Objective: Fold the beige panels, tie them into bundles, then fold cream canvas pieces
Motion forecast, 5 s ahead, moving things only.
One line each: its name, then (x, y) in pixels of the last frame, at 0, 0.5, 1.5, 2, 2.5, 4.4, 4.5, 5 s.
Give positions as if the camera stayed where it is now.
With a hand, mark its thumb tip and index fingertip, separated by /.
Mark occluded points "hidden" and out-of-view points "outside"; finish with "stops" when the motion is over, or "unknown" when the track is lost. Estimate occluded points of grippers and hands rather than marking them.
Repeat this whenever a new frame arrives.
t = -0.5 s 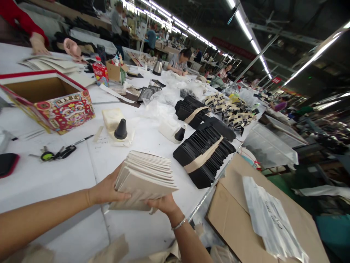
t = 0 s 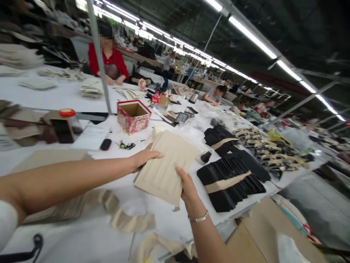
thick stack of beige panels: (166, 167) outside outside outside outside outside stops
long beige cloth strip: (115, 210) (115, 210) (115, 210) (115, 210) (115, 210) (115, 205) (113, 205) (98, 208)
left hand: (164, 156)/(162, 147) (20, 134)/(51, 148) outside outside outside/(1, 166) unknown
right hand: (177, 167)/(173, 161) (77, 147)/(75, 152) (23, 164)/(29, 175) (32, 164)/(39, 177) (26, 168)/(42, 177) (132, 214)/(126, 217) unknown

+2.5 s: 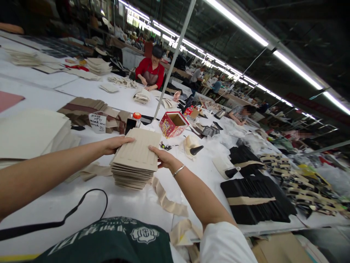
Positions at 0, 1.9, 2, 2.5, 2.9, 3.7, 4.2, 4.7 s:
long beige cloth strip: (162, 196) (162, 186) (162, 185) (163, 183) (163, 176) (163, 160) (165, 162) (160, 147)
right hand: (149, 147)/(148, 154) (174, 196)/(171, 197) unknown

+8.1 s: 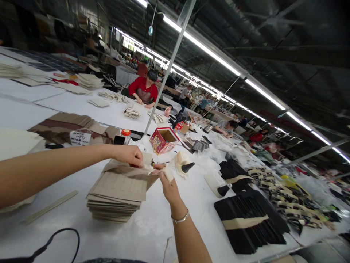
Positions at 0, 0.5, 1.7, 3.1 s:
long beige cloth strip: (143, 169) (132, 172) (131, 175) (138, 178)
left hand: (142, 168)/(134, 169) (128, 165)/(118, 160) (121, 163)/(110, 164) (134, 150)/(123, 158)
right hand: (158, 174)/(153, 168) (166, 183)/(161, 193) (162, 169)/(161, 182) (172, 177)/(169, 191)

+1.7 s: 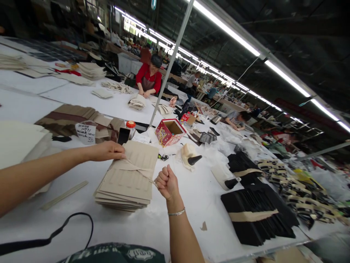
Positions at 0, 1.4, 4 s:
long beige cloth strip: (137, 169) (144, 173) (134, 156)
left hand: (126, 157)/(114, 158) (139, 144)/(127, 152) (124, 158)/(114, 170)
right hand: (169, 164)/(168, 177) (180, 171)/(176, 186) (145, 167)/(145, 181)

